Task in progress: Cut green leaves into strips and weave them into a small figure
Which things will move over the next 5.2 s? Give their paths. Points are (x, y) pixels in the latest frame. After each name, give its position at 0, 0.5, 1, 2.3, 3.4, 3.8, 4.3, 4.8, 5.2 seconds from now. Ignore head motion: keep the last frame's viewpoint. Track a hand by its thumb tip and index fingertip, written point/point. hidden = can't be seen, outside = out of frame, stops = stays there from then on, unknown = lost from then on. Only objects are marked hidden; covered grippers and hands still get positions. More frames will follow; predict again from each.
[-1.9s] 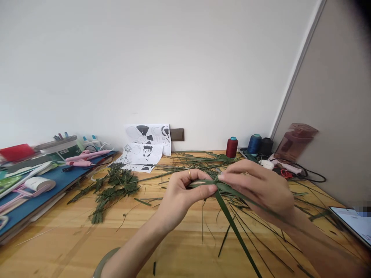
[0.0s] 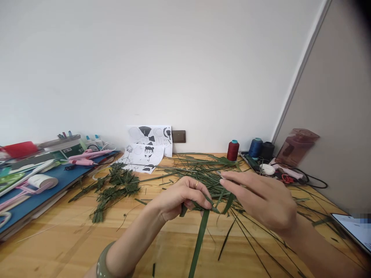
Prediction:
woven green leaf figure: (210, 204) (213, 191) (216, 193) (204, 173) (202, 169) (214, 178) (210, 177) (216, 185) (217, 183)
left hand: (210, 206)/(211, 204) (212, 193)/(209, 193) (216, 196)/(213, 193) (203, 171)/(200, 168) (204, 170)/(200, 162) (214, 180)/(209, 181) (207, 174)/(201, 177) (223, 187)/(217, 184) (219, 183)/(215, 185)
right hand: (235, 190)/(220, 185) (224, 185)/(218, 158) (223, 180)/(225, 152) (211, 181)/(207, 176) (225, 183)/(217, 186) (219, 181)/(219, 189) (220, 183)/(222, 191) (220, 186)/(221, 193) (226, 188)/(227, 197)

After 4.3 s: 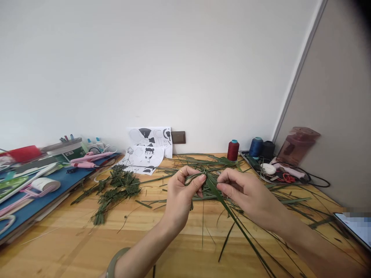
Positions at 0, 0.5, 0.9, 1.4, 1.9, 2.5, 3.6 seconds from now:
woven green leaf figure: (208, 178) (214, 186) (215, 184) (212, 185) (219, 191) (212, 189) (199, 170)
left hand: (205, 175)/(199, 178) (221, 188)/(215, 185) (217, 184)/(213, 186) (215, 187)/(215, 187) (219, 194)/(221, 194) (212, 187)/(214, 188) (202, 173)/(195, 170)
right hand: (218, 184)/(221, 192) (218, 186)/(219, 194) (224, 188)/(225, 198) (221, 187)/(219, 181) (221, 185)/(224, 193) (219, 185)/(219, 194) (248, 198)/(247, 197)

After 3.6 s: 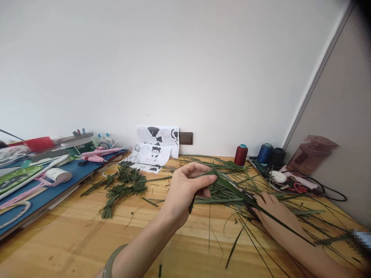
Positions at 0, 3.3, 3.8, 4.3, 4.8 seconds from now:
woven green leaf figure: (213, 173) (211, 178) (212, 179) (214, 181) (215, 175)
black-handled scissors: (248, 198) hidden hidden (266, 196) (277, 190)
left hand: (217, 176)/(209, 173) (214, 180)/(213, 178) (217, 183)/(214, 180) (218, 184)/(216, 180) (220, 179)/(215, 175)

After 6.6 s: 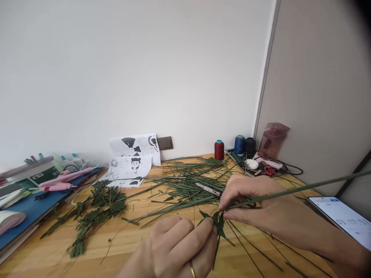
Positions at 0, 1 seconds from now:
woven green leaf figure: (219, 219) (209, 211)
left hand: (210, 242)/(219, 236) (191, 241)/(206, 217)
right hand: (225, 212)/(224, 212) (220, 212)/(217, 223)

